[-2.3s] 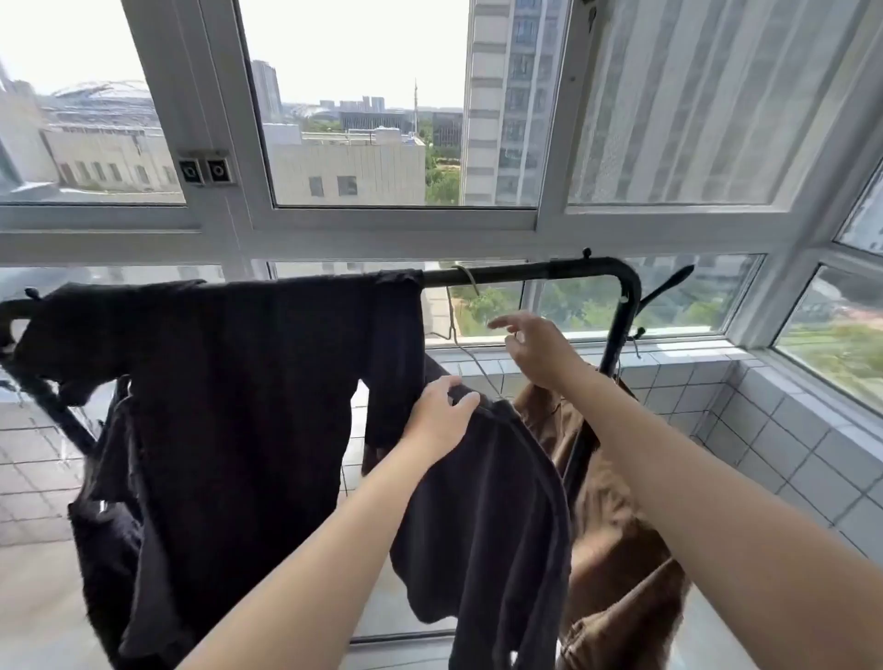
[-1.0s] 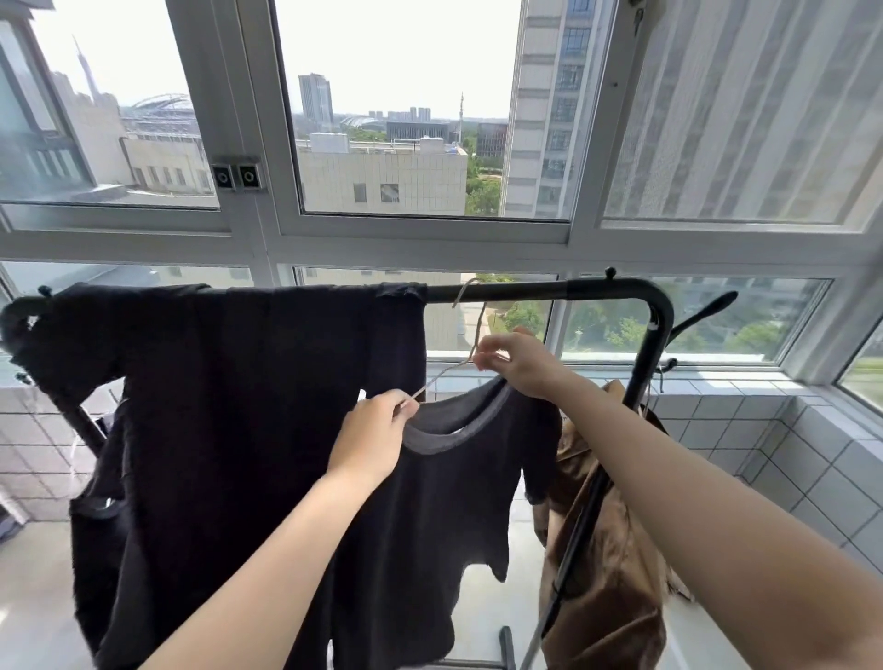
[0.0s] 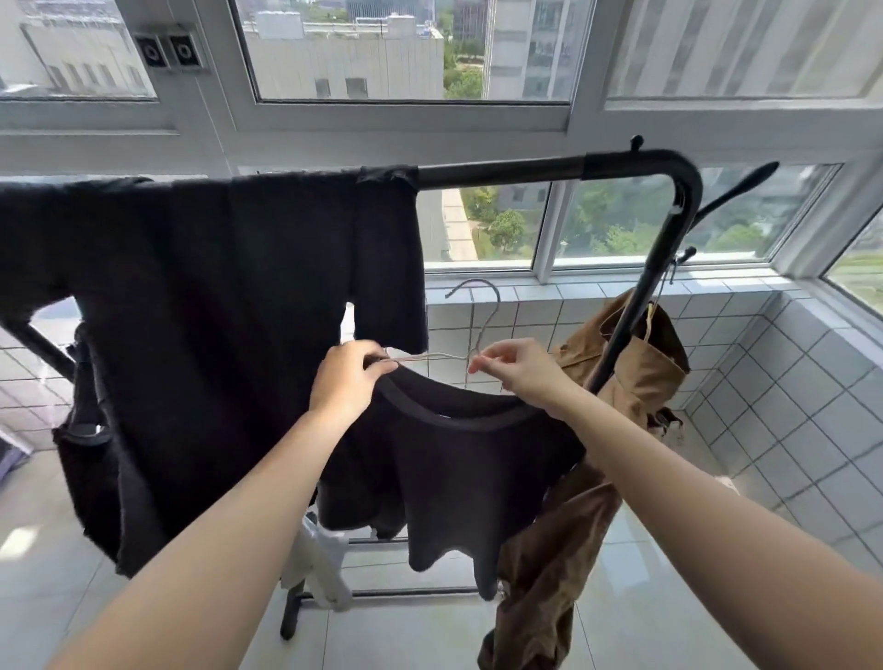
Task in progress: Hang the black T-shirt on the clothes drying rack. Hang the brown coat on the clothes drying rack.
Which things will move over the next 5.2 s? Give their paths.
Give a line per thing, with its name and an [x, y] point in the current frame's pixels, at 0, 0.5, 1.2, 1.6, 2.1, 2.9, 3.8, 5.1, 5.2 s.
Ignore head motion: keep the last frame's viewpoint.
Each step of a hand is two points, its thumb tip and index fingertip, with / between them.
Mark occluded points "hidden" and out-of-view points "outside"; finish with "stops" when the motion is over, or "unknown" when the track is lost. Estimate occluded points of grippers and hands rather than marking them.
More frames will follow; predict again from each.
black T-shirt with gray collar on hanger: [455, 477] [476, 503] [540, 476] [480, 486] [466, 502] [491, 522] [540, 432] stops
brown coat on hanger: [579, 490] [579, 490] [579, 490] [579, 490] [579, 490] [579, 490] [720, 481] [718, 486] [709, 496]
left hand: [394, 362]/[392, 364] [423, 362]/[427, 362] [459, 305]/[466, 301] [469, 316]/[472, 334] [482, 359]/[472, 319] [536, 348]/[543, 290] [718, 433]/[649, 377] [638, 382]/[631, 386] [629, 392]/[622, 390]
right hand: [467, 358]/[469, 375] [490, 392]/[487, 407] [506, 257]/[500, 246] [488, 274]/[488, 259] [490, 298]/[485, 275] [591, 314]/[577, 301] [684, 328]/[660, 302] [673, 303]/[671, 295] [677, 313]/[675, 305]

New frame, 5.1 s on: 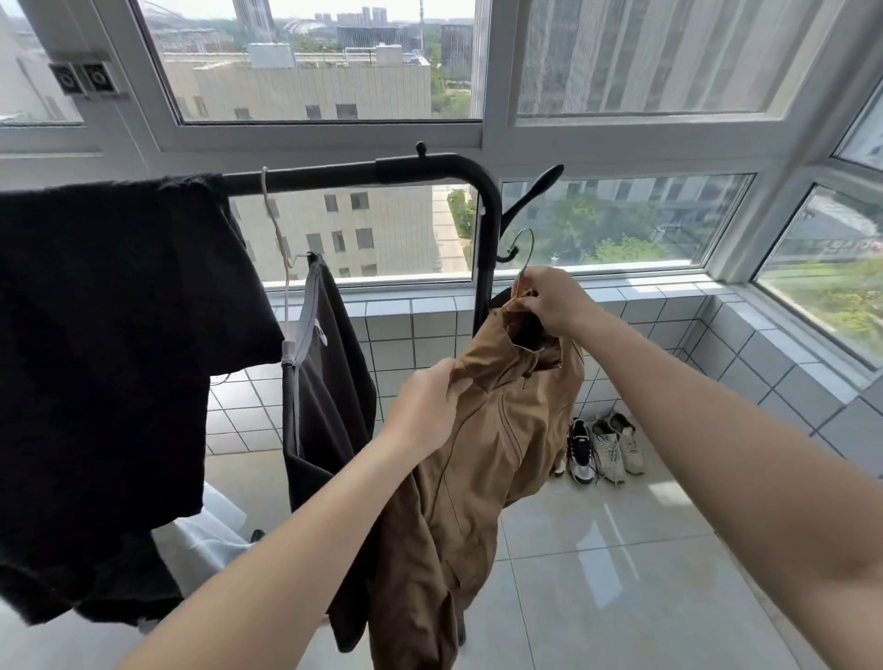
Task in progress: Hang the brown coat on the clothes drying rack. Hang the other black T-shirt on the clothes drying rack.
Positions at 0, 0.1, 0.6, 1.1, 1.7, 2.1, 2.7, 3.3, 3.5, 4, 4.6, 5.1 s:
black T-shirt with gray collar on hanger: [331, 421] [331, 421] [331, 421] [270, 438] [249, 505] [271, 500] [293, 493] [314, 480] [327, 478] [343, 485] [331, 490] [362, 439]
brown coat on hanger: [469, 463] [459, 471] [478, 511] [477, 619] [387, 631] [386, 531] [382, 448] [397, 436] [407, 443] [400, 466] [216, 278] [216, 278]
left hand: [464, 374]/[465, 378] [455, 384]/[457, 383] [403, 398]/[408, 399] [279, 365]/[265, 315] [250, 378]/[260, 337] [248, 361]/[263, 345] [270, 362]/[280, 344] [292, 358]/[303, 335] [301, 359]/[307, 334] [306, 385]/[303, 326] [258, 405]/[264, 373] [78, 484]/[107, 465]
right hand: [518, 300]/[519, 293] [520, 309]/[520, 302] [504, 380]/[521, 383] [473, 401]/[486, 420] [441, 394]/[449, 369] [388, 314]/[391, 305] [365, 244]/[356, 242] [385, 254]/[391, 237] [391, 252]/[394, 243] [355, 306]/[388, 245] [353, 354]/[350, 315] [205, 417]/[194, 385]

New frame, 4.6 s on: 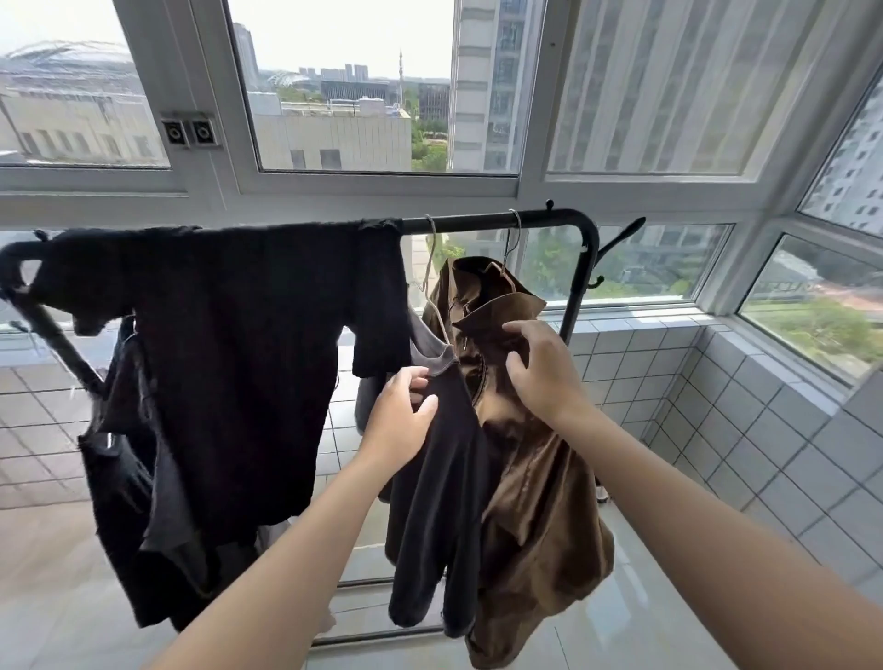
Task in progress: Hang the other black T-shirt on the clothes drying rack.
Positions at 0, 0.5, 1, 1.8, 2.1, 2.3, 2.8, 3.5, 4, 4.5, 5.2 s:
black T-shirt with gray collar on hanger: [436, 483] [454, 441] stops
plain black T-shirt on hanger: [232, 366] [232, 366] [232, 366] [232, 366] [248, 337] [247, 339] [248, 333] [229, 273] [203, 294] [137, 334] [228, 524]
left hand: [432, 394]/[428, 370] [333, 447]/[345, 435] [241, 382]/[255, 371] [205, 195]/[220, 201] [241, 219]/[246, 235] [237, 222]/[244, 238] [223, 211]/[235, 216] [92, 100]/[54, 59] [59, 95]/[66, 121] outside [21, 244]/[67, 264]
right hand: [514, 351]/[506, 323] [437, 392]/[420, 370] [330, 354]/[315, 340] [338, 214]/[338, 222] [359, 242]/[370, 250] [362, 251]/[375, 269] [333, 201]/[345, 218] [365, 121]/[362, 147] [351, 138]/[362, 143] [292, 107]/[302, 144] [193, 175]/[231, 219]

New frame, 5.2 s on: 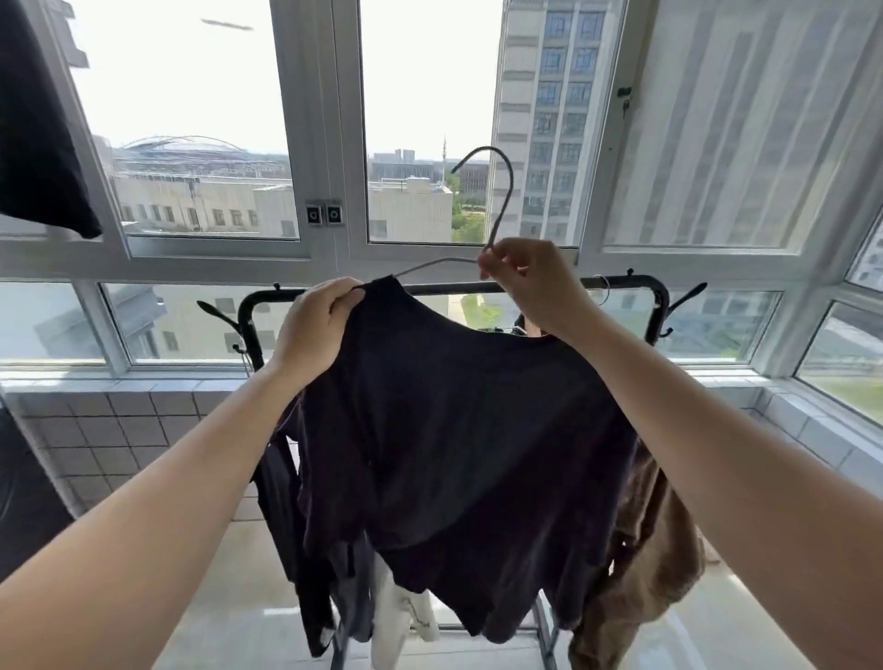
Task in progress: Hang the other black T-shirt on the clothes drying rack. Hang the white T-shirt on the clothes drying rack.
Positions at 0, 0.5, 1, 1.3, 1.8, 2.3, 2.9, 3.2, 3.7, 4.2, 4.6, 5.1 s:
black T-shirt with gray collar on hanger: [535, 440] [535, 440] [535, 440] [535, 440] [535, 440] [535, 440] [535, 440] [534, 458] [526, 462] [507, 436] stops
plain black T-shirt on hanger: [469, 456] [497, 496] [554, 542] [559, 579] [520, 518] [487, 458] [479, 469] [469, 478] [459, 485] [475, 475] [465, 454] [465, 454]
gray T-shirt on hanger: [348, 587] [348, 587] [348, 587] [348, 587] [348, 587] [348, 587] [348, 587] [348, 587] [348, 587] [348, 587] [348, 587] [290, 432]
left hand: [357, 289]/[367, 301] [385, 354]/[395, 351] [435, 355]/[441, 358] [438, 403]/[444, 403] [426, 397]/[431, 372] [441, 380]/[444, 368] [500, 388]/[484, 362] [476, 380]/[480, 366] [473, 379]/[472, 357] [464, 359]/[464, 351] [372, 389]/[373, 374] [288, 411]/[287, 395]
right hand: [478, 255]/[482, 278] [516, 335]/[519, 356] [557, 322]/[558, 347] [542, 375]/[539, 397] [499, 342]/[493, 362] [487, 317]/[481, 326] [510, 344]/[507, 337] [534, 362]/[540, 341] [543, 365]/[543, 336] [514, 328]/[508, 316] [424, 369]/[417, 365] [346, 434]/[340, 432]

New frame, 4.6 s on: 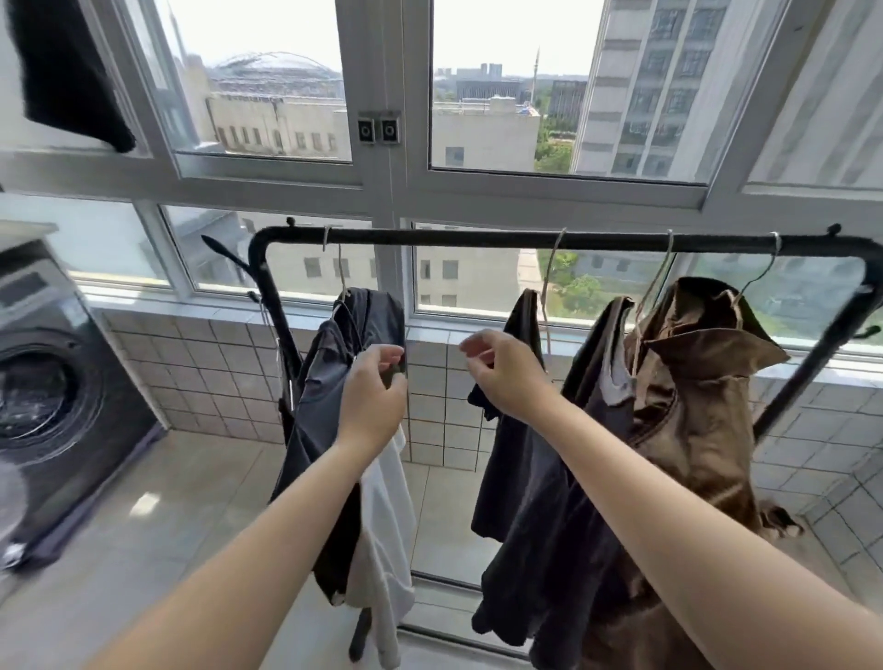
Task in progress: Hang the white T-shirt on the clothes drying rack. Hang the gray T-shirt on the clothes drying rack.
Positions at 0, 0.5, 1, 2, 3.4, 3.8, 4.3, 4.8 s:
white T-shirt on hanger: [384, 539] [384, 539] [345, 559] [376, 577] [432, 467] [416, 443] [414, 450] [358, 431]
left hand: [396, 373]/[400, 350] [295, 385]/[298, 362] [284, 377]/[294, 390] [288, 378]/[299, 398] [336, 387]/[322, 347] [320, 395]/[320, 361] [324, 375]/[327, 366] [296, 365]/[307, 380]
right hand: [468, 354]/[459, 346] [365, 419]/[360, 413] [345, 441]/[357, 429] [373, 407]/[366, 426] [474, 316]/[456, 308] [465, 305]/[450, 298] [466, 314]/[482, 301] [406, 319]/[401, 294]

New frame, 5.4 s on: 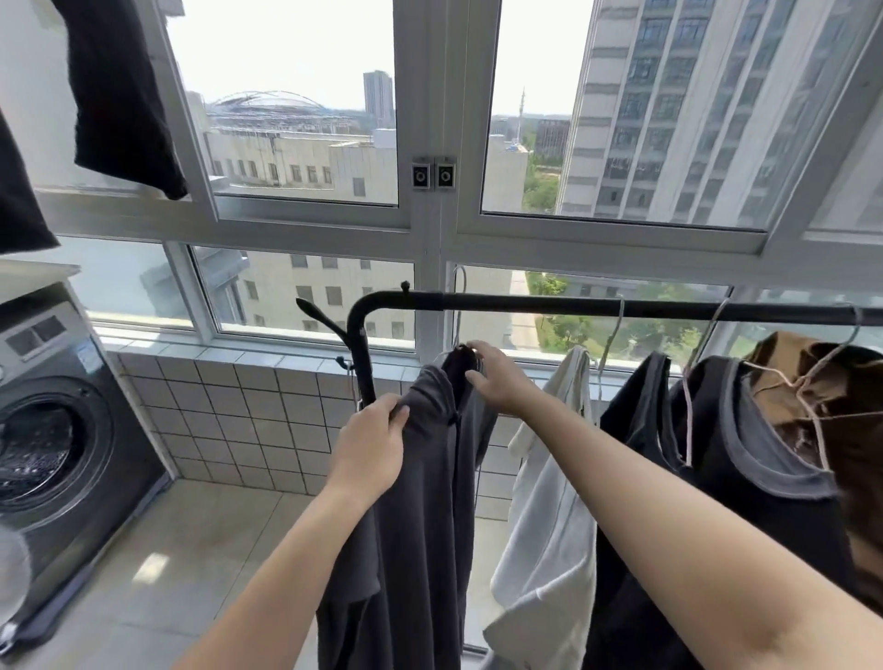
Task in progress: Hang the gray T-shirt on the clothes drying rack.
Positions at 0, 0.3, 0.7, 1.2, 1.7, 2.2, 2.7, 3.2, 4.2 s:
white T-shirt on hanger: [545, 532] [545, 532] [545, 532] [545, 532] [545, 532] [545, 532] [545, 532] [545, 532] [596, 562]
gray T-shirt on hanger: [414, 511] [408, 514] [395, 578] [406, 666] outside outside [477, 632] [441, 585] [532, 563]
left hand: [400, 402]/[408, 411] [401, 422]/[411, 436] [349, 490]/[360, 501] [306, 535]/[319, 529] [325, 615]/[339, 615] [406, 547]/[421, 532] [410, 466]/[418, 446] [513, 485]/[495, 442] [521, 462]/[519, 425]
right hand: [468, 374]/[467, 344] [480, 397]/[480, 375] [483, 459]/[497, 467] [462, 520]/[479, 546] outside [537, 632]/[533, 658] [537, 411]/[531, 407] [528, 428]/[507, 420] [623, 467]/[635, 402]

